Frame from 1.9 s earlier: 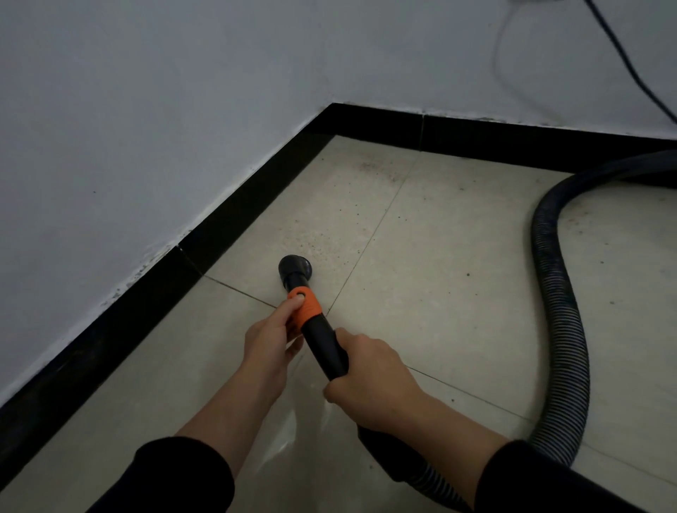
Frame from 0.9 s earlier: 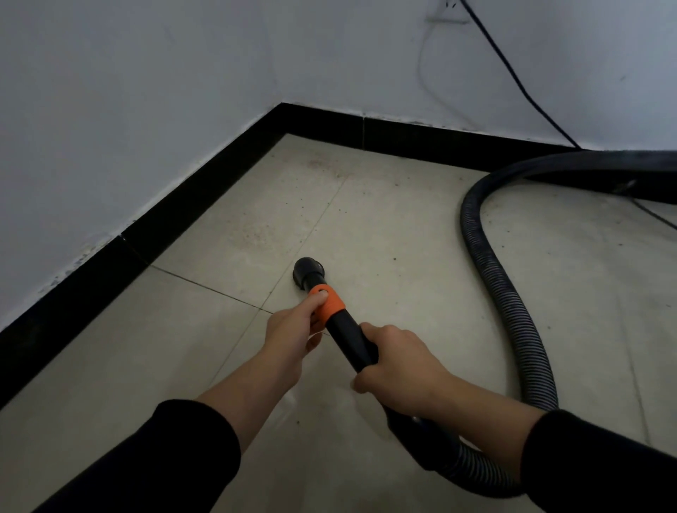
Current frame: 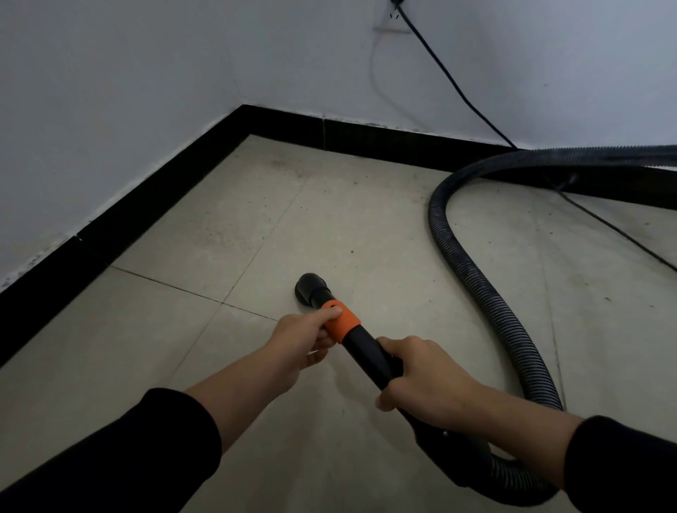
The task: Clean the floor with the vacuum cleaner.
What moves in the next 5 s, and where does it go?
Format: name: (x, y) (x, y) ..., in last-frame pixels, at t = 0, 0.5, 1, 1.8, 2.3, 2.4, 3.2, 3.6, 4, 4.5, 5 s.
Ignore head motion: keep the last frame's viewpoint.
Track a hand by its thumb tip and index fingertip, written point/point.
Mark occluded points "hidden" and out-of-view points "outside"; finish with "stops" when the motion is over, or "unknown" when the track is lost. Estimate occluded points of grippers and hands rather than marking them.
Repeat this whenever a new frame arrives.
black and orange vacuum wand with hose: (366, 351) (324, 320) (284, 271) (275, 251) (246, 256) (242, 255) (185, 248) (173, 240) (179, 242) (201, 245) (230, 248)
left hand: (338, 308)/(333, 323) (304, 280)/(300, 289) (276, 238)/(267, 255) (265, 224)/(261, 240) (234, 227)/(229, 245) (229, 226)/(223, 243) (174, 223)/(173, 234) (160, 216)/(159, 229) (164, 215)/(168, 228) (188, 218)/(193, 228) (217, 219)/(222, 229)
right hand: (374, 395)/(371, 368) (324, 358)/(328, 334) (281, 295)/(291, 281) (267, 275)/(274, 264) (232, 279)/(245, 269) (229, 280)/(240, 270) (170, 272)/(183, 261) (159, 262)/(171, 250) (163, 263)/(178, 248) (185, 269)/(200, 254) (214, 273)/(228, 258)

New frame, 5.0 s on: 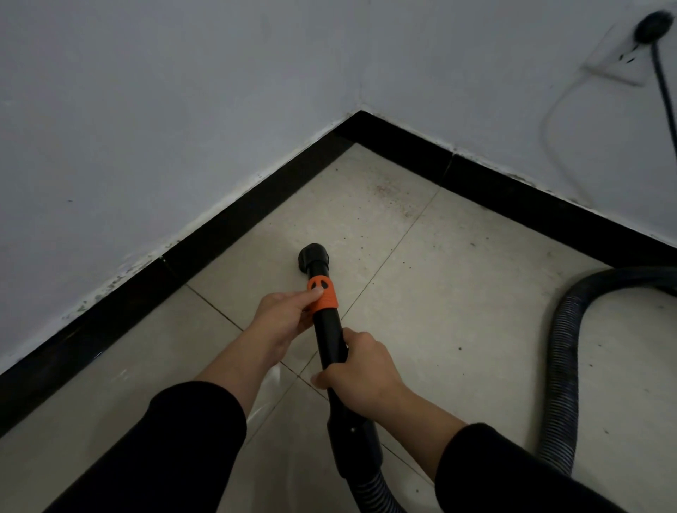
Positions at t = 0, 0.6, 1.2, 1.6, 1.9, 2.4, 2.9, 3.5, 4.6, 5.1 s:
black and orange vacuum wand with hose: (330, 334) (377, 353) (419, 394) (404, 432) (359, 455) (367, 466) (425, 471) (435, 366) (404, 315) (380, 314)
left hand: (322, 290)/(321, 295) (369, 307)/(366, 311) (405, 341)/(400, 346) (379, 374)/(367, 379) (333, 397)/(313, 403) (341, 400)/(325, 406) (397, 403)/(388, 415) (428, 317)/(414, 322) (413, 278)/(397, 286) (386, 275)/(369, 281)
right hand: (310, 375)/(327, 350) (359, 399)/(375, 375) (404, 447)/(416, 414) (410, 512)/(415, 464) outside/(363, 478) outside/(378, 492) outside/(436, 499) (426, 412)/(434, 383) (380, 345)/(399, 329) (355, 345)/(374, 325)

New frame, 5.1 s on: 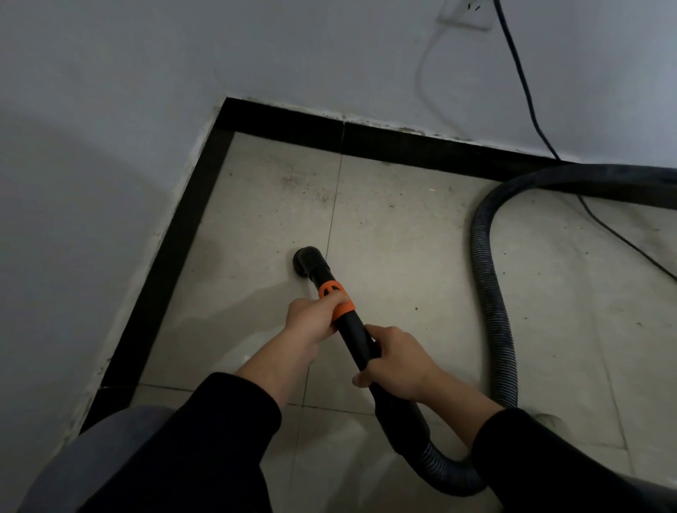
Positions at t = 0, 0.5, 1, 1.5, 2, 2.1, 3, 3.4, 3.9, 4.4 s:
black and orange vacuum wand with hose: (357, 335) (328, 308) (314, 323) (284, 330) (253, 321) (252, 323) (247, 287) (247, 279) (268, 283) (294, 290)
left hand: (345, 296)/(331, 302) (321, 271)/(313, 281) (299, 285)/(289, 291) (265, 293)/(255, 300) (235, 285)/(230, 289) (233, 285)/(228, 289) (234, 254)/(232, 254) (239, 246)/(233, 249) (260, 250)/(257, 251) (289, 256)/(284, 259)
right hand: (352, 379)/(358, 350) (320, 347)/(326, 321) (308, 366)/(313, 337) (279, 374)/(283, 340) (249, 364)/(253, 336) (248, 365)/(252, 337) (243, 320)/(249, 295) (250, 308)/(253, 287) (269, 312)/(273, 291) (296, 319)/(300, 297)

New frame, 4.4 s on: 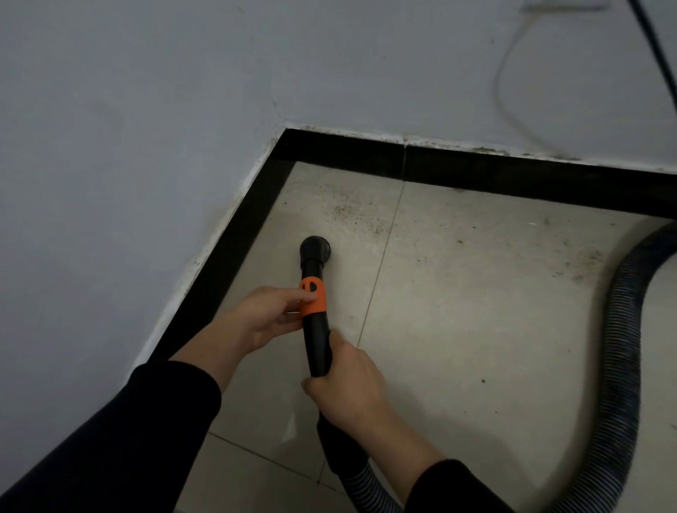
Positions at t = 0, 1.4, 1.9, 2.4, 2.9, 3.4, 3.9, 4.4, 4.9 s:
black and orange vacuum wand with hose: (316, 340) (344, 319) (374, 329) (392, 354) (421, 360) (481, 373) (540, 439) (478, 351) (438, 305)
left hand: (315, 298)/(314, 299) (339, 278)/(340, 280) (376, 283)/(378, 289) (399, 305)/(395, 308) (422, 311)/(412, 312) (468, 322)/(445, 315) (523, 382)/(494, 366) (471, 310)/(454, 303) (435, 265)/(425, 272)
right hand: (310, 378)/(319, 350) (330, 357)/(346, 331) (357, 369)/(375, 342) (374, 397)/(393, 371) (397, 408)/(417, 381) (474, 437)/(485, 399) outside/(549, 467) (473, 410)/(484, 375) (429, 350)/(441, 325)

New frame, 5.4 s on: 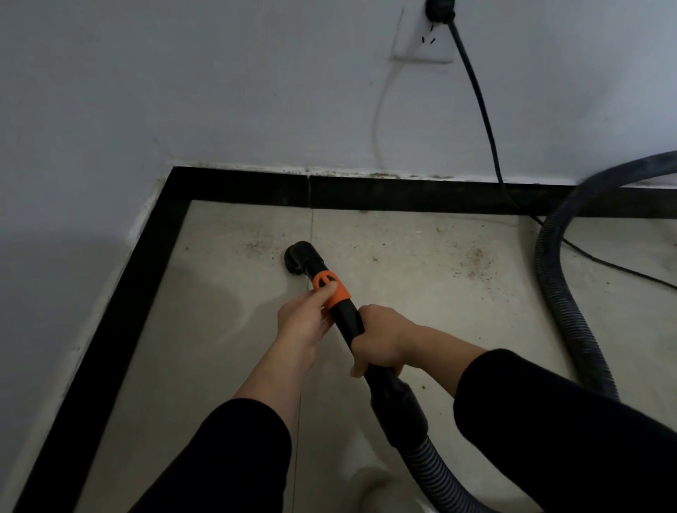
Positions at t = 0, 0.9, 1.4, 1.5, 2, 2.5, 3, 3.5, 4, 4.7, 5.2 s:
black and orange vacuum wand with hose: (349, 322) (292, 304) (276, 313) (272, 309) (237, 295) (222, 307) (223, 279) (221, 259) (218, 259) (262, 264) (247, 271)
left hand: (337, 283)/(332, 289) (276, 270)/(272, 273) (258, 280)/(251, 286) (255, 277)/(249, 283) (221, 264)/(220, 274) (203, 276)/(206, 283) (205, 250)/(208, 255) (205, 230)/(207, 234) (205, 231)/(209, 234) (250, 233)/(251, 238) (235, 241)/(237, 247)
right hand: (351, 368)/(354, 339) (294, 347)/(296, 317) (278, 359)/(281, 327) (275, 354)/(276, 323) (243, 336)/(244, 311) (223, 350)/(228, 319) (223, 310)/(227, 287) (222, 285)/(225, 268) (219, 280)/(224, 266) (261, 288)/(265, 273) (242, 299)/(249, 283)

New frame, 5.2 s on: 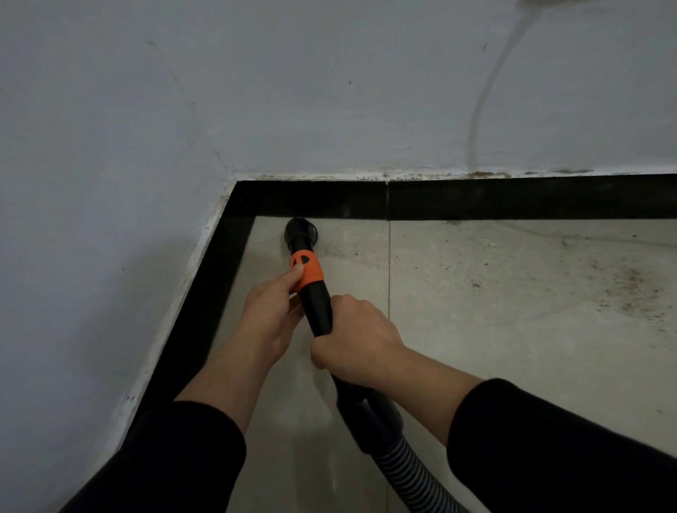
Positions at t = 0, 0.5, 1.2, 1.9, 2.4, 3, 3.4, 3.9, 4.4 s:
black and orange vacuum wand with hose: (317, 306) (298, 326) (345, 322) (384, 319) (406, 309) (421, 318) (402, 340) (424, 347) (464, 351)
left hand: (302, 267)/(305, 272) (281, 287)/(291, 291) (327, 280)/(328, 286) (370, 276)/(363, 282) (392, 266)/(391, 272) (409, 273)/(407, 279) (384, 293)/(382, 299) (404, 301)/(404, 306) (443, 301)/(439, 307)
right hand: (313, 345)/(321, 322) (299, 371)/(306, 343) (345, 365)/(353, 338) (388, 360)/(395, 336) (410, 346)/(419, 327) (424, 355)/(433, 335) (411, 386)/(419, 364) (433, 396)/(439, 371) (476, 399)/(485, 376)

